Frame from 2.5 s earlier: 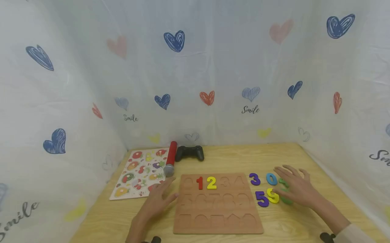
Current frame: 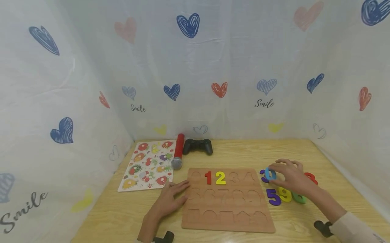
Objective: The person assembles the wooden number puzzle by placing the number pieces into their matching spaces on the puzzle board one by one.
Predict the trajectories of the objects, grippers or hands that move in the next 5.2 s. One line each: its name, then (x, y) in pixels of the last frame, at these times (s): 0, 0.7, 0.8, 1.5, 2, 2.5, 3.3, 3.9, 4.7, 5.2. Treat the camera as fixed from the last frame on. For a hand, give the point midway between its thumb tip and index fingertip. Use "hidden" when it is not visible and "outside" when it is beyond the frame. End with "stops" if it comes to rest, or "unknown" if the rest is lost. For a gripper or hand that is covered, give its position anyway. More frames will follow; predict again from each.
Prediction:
blue wooden number 0: (270, 175) (256, 174) (254, 174) (241, 174) (232, 174) (224, 175) (213, 175) (207, 175) (199, 176) (196, 177)
right hand: (269, 178) (253, 178) (252, 178) (239, 177) (230, 177) (222, 178) (210, 178) (205, 180) (196, 178) (193, 180)

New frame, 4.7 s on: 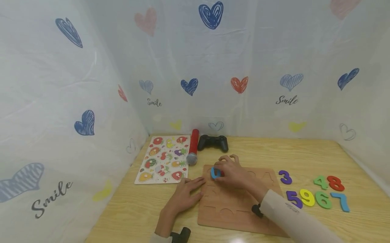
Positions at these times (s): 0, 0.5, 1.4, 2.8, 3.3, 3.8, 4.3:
right hand: (212, 176) (209, 177) (209, 178) (259, 185) (277, 184) (285, 181) (285, 180)

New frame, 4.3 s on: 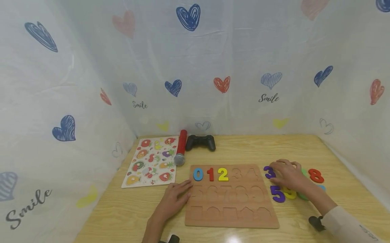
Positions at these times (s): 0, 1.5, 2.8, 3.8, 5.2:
purple wooden number 3: (269, 172) (267, 171) (258, 172) (249, 172) (240, 173)
right hand: (269, 175) (265, 175) (255, 176) (248, 176) (237, 178)

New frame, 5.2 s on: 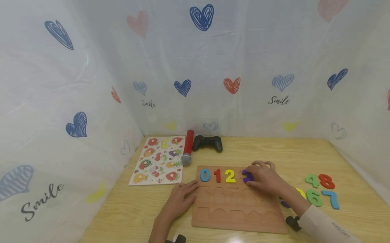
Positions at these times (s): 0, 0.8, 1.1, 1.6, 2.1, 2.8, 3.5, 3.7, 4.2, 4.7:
right hand: (245, 180) (243, 181) (242, 180) (248, 180) (262, 184) (271, 188) (281, 194) (282, 195) (287, 197) (294, 200)

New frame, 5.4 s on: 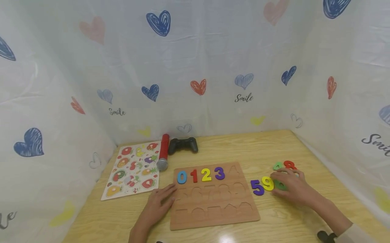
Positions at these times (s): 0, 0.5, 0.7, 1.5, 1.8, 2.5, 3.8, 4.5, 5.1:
green wooden number 4: (278, 166) (278, 166) (278, 166) (278, 166) (279, 167) (278, 167) (257, 169) (248, 169) (241, 169)
right hand: (270, 188) (276, 184) (278, 181) (278, 174) (279, 172) (278, 170) (257, 172) (248, 173) (241, 173)

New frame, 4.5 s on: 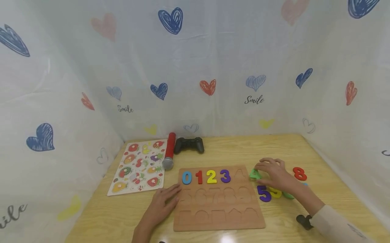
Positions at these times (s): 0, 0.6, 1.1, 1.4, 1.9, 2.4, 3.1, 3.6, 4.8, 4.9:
green wooden number 4: (255, 174) (248, 174) (245, 174) (243, 174) stops
right hand: (255, 178) (247, 177) (243, 178) (241, 178) (239, 177) (239, 177) (239, 177) (249, 181) (261, 196) (261, 196)

